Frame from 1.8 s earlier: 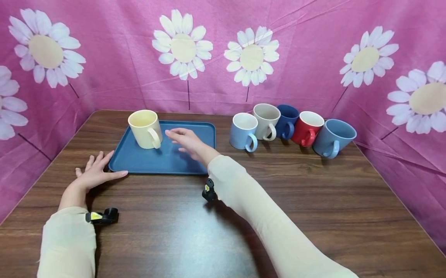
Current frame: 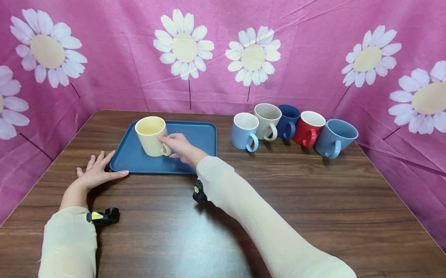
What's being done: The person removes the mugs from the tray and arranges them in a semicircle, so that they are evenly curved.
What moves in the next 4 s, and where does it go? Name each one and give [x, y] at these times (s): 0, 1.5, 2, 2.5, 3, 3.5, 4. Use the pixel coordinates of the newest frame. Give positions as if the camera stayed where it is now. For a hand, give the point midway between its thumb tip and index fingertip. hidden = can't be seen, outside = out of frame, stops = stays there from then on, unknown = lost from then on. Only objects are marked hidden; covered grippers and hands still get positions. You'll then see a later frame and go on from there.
pale yellow mug: [152, 137] [170, 144] [192, 140] [216, 142] [233, 149] [237, 148] hidden
right hand: [160, 141] [184, 148] [207, 146] [232, 149] [248, 155] [253, 154] unknown

